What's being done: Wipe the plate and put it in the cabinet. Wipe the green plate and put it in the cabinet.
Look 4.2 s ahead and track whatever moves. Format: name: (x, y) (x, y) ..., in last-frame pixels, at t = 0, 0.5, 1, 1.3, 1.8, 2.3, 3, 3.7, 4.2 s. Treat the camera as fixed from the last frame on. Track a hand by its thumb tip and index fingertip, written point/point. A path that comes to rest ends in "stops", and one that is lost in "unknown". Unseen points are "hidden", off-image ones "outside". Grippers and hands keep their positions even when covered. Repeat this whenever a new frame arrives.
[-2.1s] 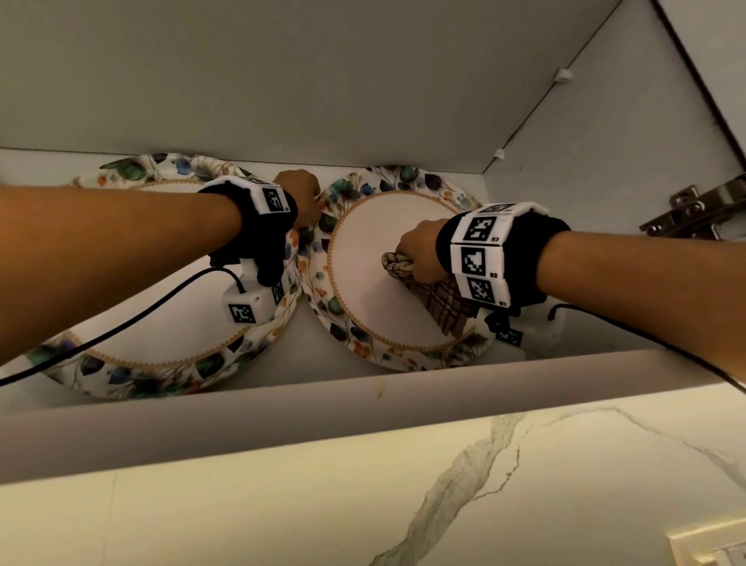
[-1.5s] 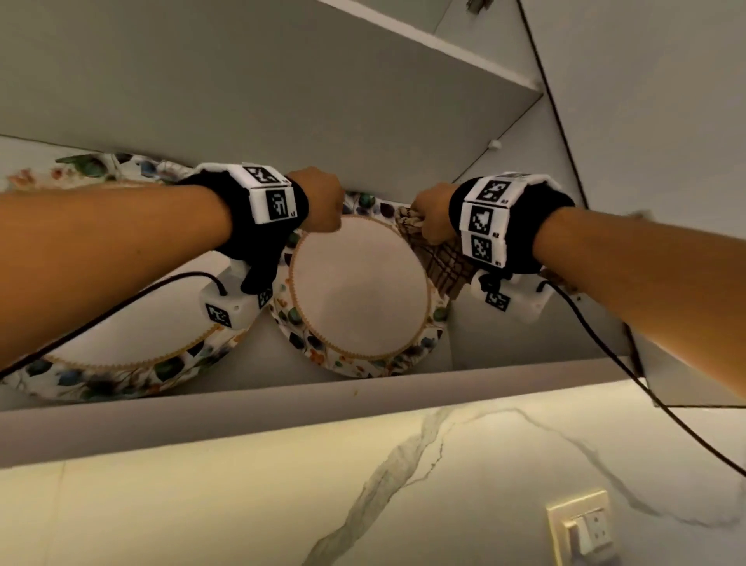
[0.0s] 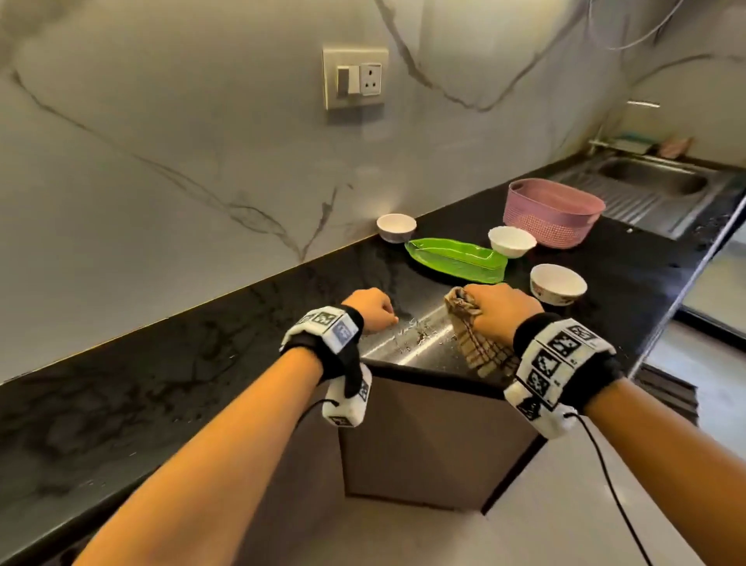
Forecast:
checked brown dish cloth: (476, 336) (482, 279) (486, 265) (468, 257) (436, 251) (254, 341) (185, 437) (272, 277) (254, 345)
green leaf-shaped plate: (456, 259) (456, 259) (452, 261) (434, 262) (386, 289) (251, 383) (206, 386) (204, 381) (203, 378)
left hand: (394, 319)/(390, 321) (420, 254)/(412, 248) (426, 261)/(421, 255) (401, 267)/(394, 253) (347, 293)/(347, 285) (202, 388)/(206, 393) (141, 426)/(141, 414) (137, 407)/(140, 386) (155, 398)/(150, 377)
right hand: (472, 315)/(467, 309) (483, 264)/(479, 257) (484, 250)/(481, 242) (467, 242)/(463, 238) (440, 246)/(442, 240) (258, 365)/(257, 333) (209, 447)/(160, 458) (272, 281)/(263, 272) (283, 371)/(257, 336)

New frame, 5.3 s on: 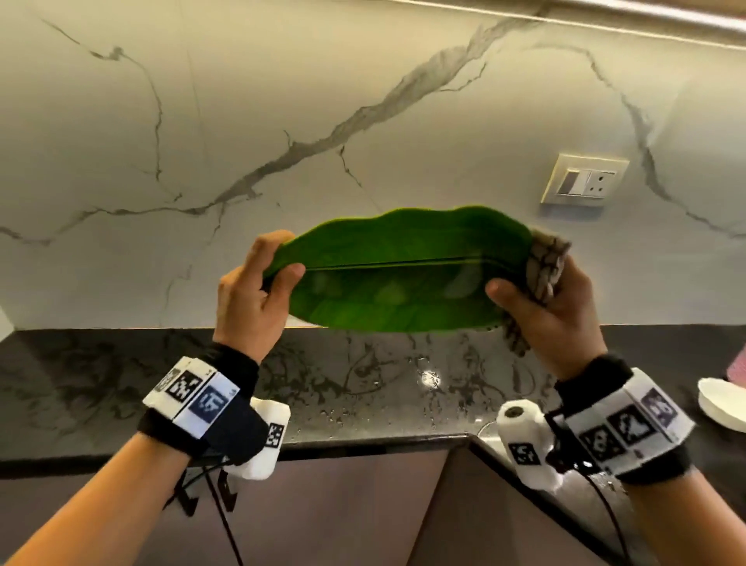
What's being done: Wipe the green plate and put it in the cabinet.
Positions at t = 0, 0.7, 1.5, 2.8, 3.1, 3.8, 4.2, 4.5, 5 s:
checked brown dish cloth: (543, 274) (446, 373) (365, 353) hidden hidden outside outside outside outside
green leaf-shaped plate: (402, 270) (353, 350) (345, 364) hidden hidden outside outside outside outside
left hand: (302, 260)/(294, 240) (292, 312)/(307, 305) (305, 321)/(324, 312) unknown
right hand: (486, 281)/(508, 232) (452, 371)/(428, 360) (364, 387)/(340, 338) unknown

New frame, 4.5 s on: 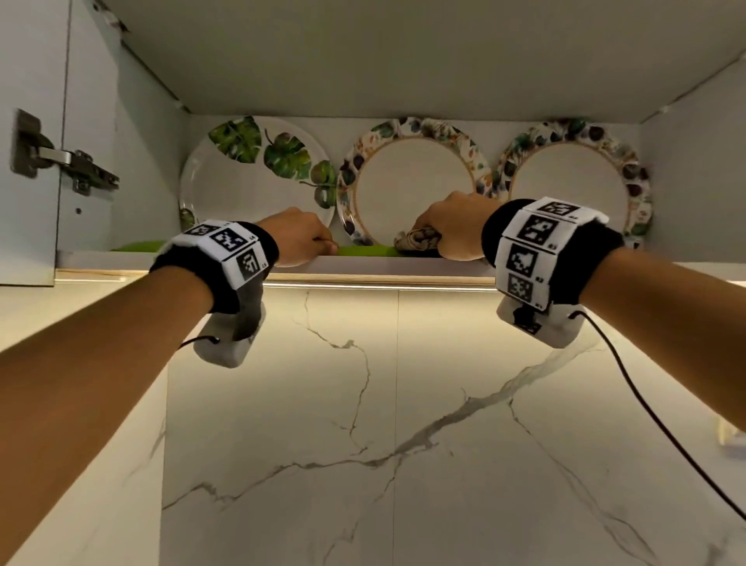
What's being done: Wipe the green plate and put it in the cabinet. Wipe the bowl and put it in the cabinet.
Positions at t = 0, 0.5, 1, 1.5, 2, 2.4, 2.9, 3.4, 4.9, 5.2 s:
checked brown dish cloth: (420, 242) (460, 281) outside outside outside hidden outside outside hidden outside
left hand: (337, 242)/(329, 251) (398, 294)/(411, 272) outside outside outside outside outside outside outside outside
right hand: (439, 234)/(417, 229) (492, 303)/(456, 248) outside outside unknown

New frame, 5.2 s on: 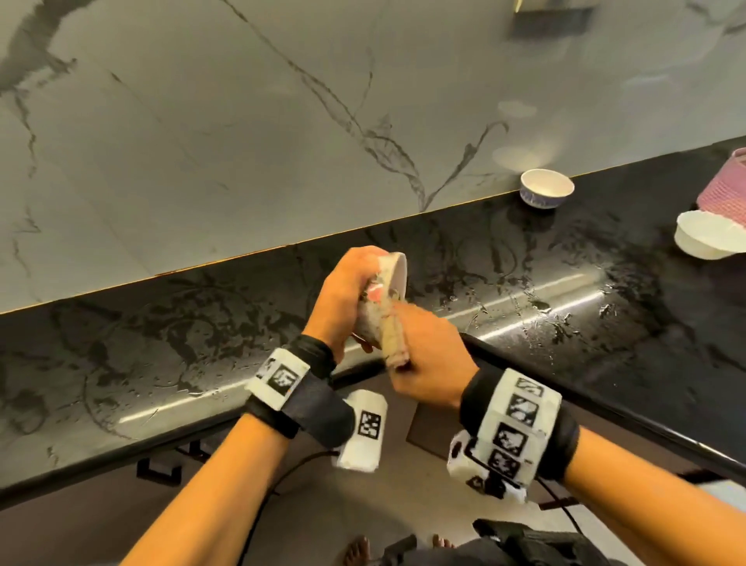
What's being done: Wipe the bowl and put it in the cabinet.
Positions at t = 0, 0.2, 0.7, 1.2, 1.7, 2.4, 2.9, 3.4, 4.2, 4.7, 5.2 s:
checked brown dish cloth: (393, 329) (436, 299) (465, 261) (382, 254) (407, 234) (422, 281) (468, 193) hidden hidden hidden hidden
white bowl with flower print: (382, 292) (389, 282) (389, 262) (356, 242) (375, 251) (372, 269) (381, 181) hidden hidden hidden hidden
left hand: (391, 261)/(403, 256) (391, 257)/(400, 239) (349, 232)/(373, 238) (357, 236)/(390, 222) (393, 280)/(396, 285) (357, 285)/(364, 286) (316, 176)/(331, 148) unknown
right hand: (379, 362)/(371, 336) (387, 313)/(384, 271) (442, 248)/(435, 227) (352, 311)/(336, 242) (426, 176)/(368, 192) (433, 245)/(399, 243) (425, 204)/(431, 137) unknown

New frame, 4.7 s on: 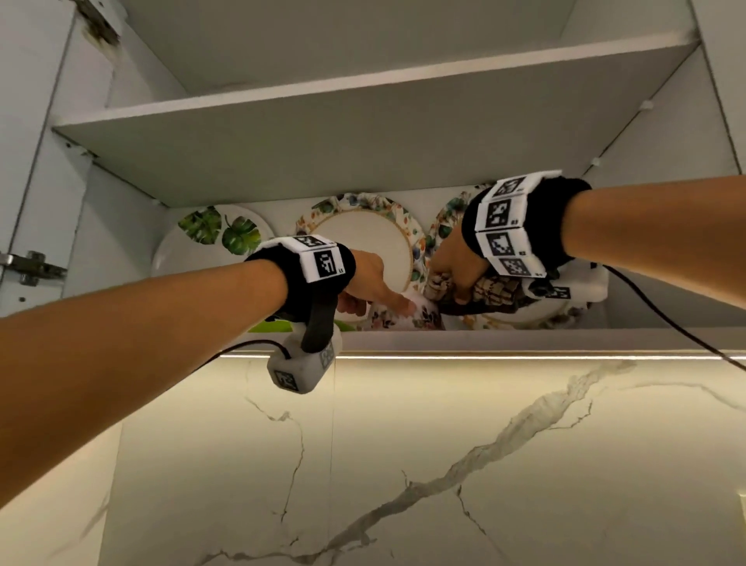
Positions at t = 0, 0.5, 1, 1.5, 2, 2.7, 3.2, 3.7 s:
checked brown dish cloth: (480, 292) (481, 290) (585, 289) hidden hidden outside outside outside
white bowl with flower print: (404, 314) (397, 315) (393, 269) hidden hidden hidden hidden hidden
left hand: (416, 305)/(370, 312) (397, 293)/(383, 298) (494, 217)/(497, 228) outside outside outside outside outside
right hand: (451, 299)/(443, 277) (459, 295)/(437, 276) (531, 282)/(487, 263) unknown

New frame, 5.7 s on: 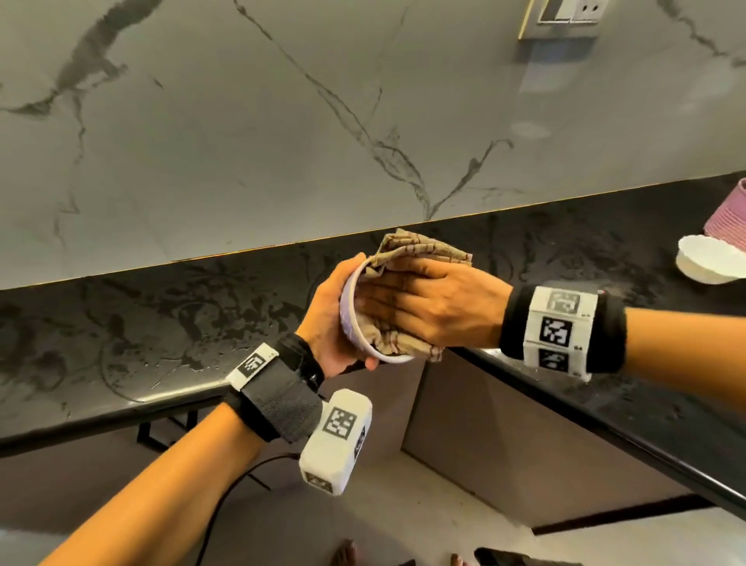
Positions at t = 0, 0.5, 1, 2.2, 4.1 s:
checked brown dish cloth: (408, 286) (395, 306) (457, 276) (430, 240) hidden
blue-patterned bowl: hidden (371, 297) (396, 276) (405, 259) hidden
right hand: (393, 320)/(373, 307) (353, 341)/(358, 316) (419, 277)/(394, 246) (450, 202)/(401, 203) unknown

